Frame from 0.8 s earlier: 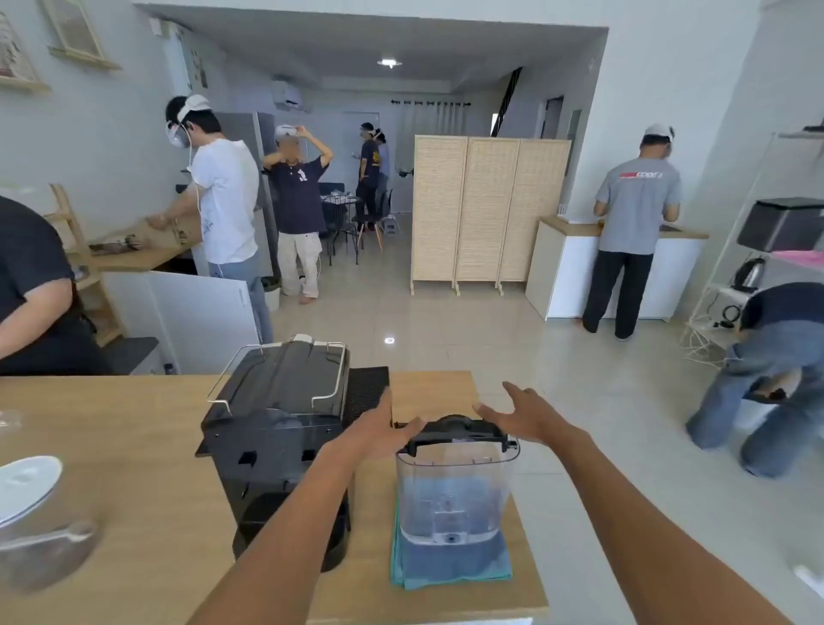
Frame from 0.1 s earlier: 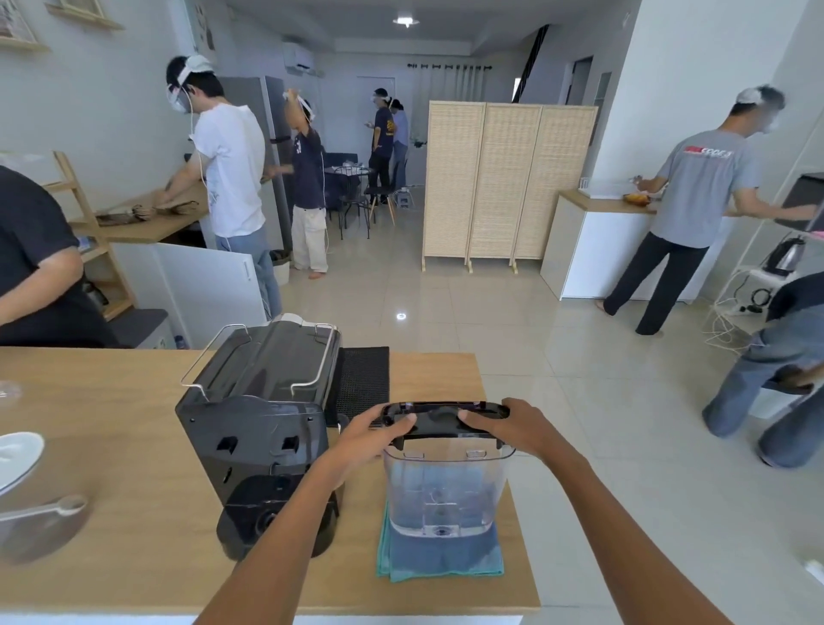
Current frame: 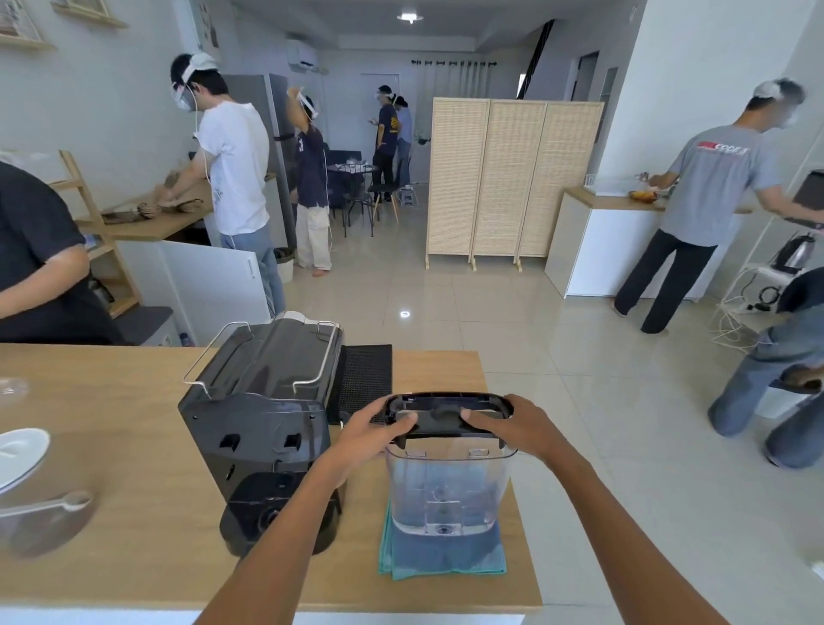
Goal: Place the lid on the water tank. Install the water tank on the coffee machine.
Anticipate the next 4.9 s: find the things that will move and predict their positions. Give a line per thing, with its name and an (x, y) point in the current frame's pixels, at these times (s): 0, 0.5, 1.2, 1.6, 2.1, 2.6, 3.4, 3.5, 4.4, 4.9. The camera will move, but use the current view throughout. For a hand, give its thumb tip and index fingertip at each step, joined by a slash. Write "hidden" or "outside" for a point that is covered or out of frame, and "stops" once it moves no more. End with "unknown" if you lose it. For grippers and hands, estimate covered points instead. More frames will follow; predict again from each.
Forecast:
clear water tank with black lid: (447, 469) (446, 470) (447, 469) (446, 471) (448, 470) (447, 471) (445, 470) (444, 471) (328, 477) (246, 473)
left hand: (417, 417)/(407, 399) (410, 427)/(399, 391) (404, 391)/(396, 385) (403, 399)/(393, 377) (400, 397)/(387, 377) (416, 436)/(388, 391) (425, 483)/(383, 402) (426, 484)/(385, 403) (283, 490)/(237, 402) (197, 476)/(158, 395)
right hand: (461, 413)/(484, 414) (470, 423)/(494, 376) (489, 398)/(501, 371) (490, 399)/(499, 373) (493, 396)/(500, 373) (484, 445)/(502, 393) (476, 480)/(502, 404) (476, 482)/(502, 406) (360, 484)/(405, 391) (259, 480)/(324, 391)

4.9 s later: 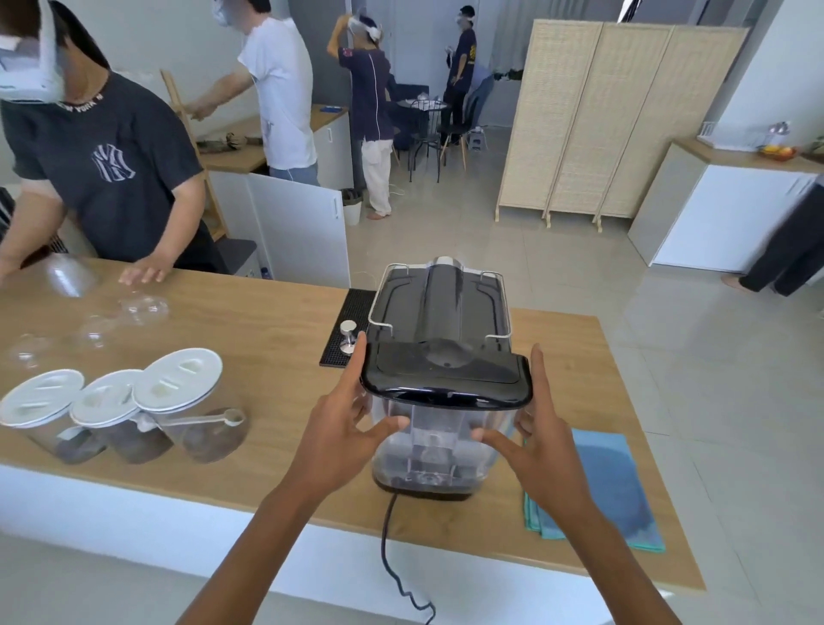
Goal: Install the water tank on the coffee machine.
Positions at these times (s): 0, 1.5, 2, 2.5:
left hand: (410, 419)/(364, 332) (378, 436)/(349, 359) (369, 505)/(357, 447) (368, 511)/(350, 454)
right hand: (471, 432)/(537, 348) (465, 443)/(530, 382) (473, 513)/(510, 473) (477, 519)/(511, 487)

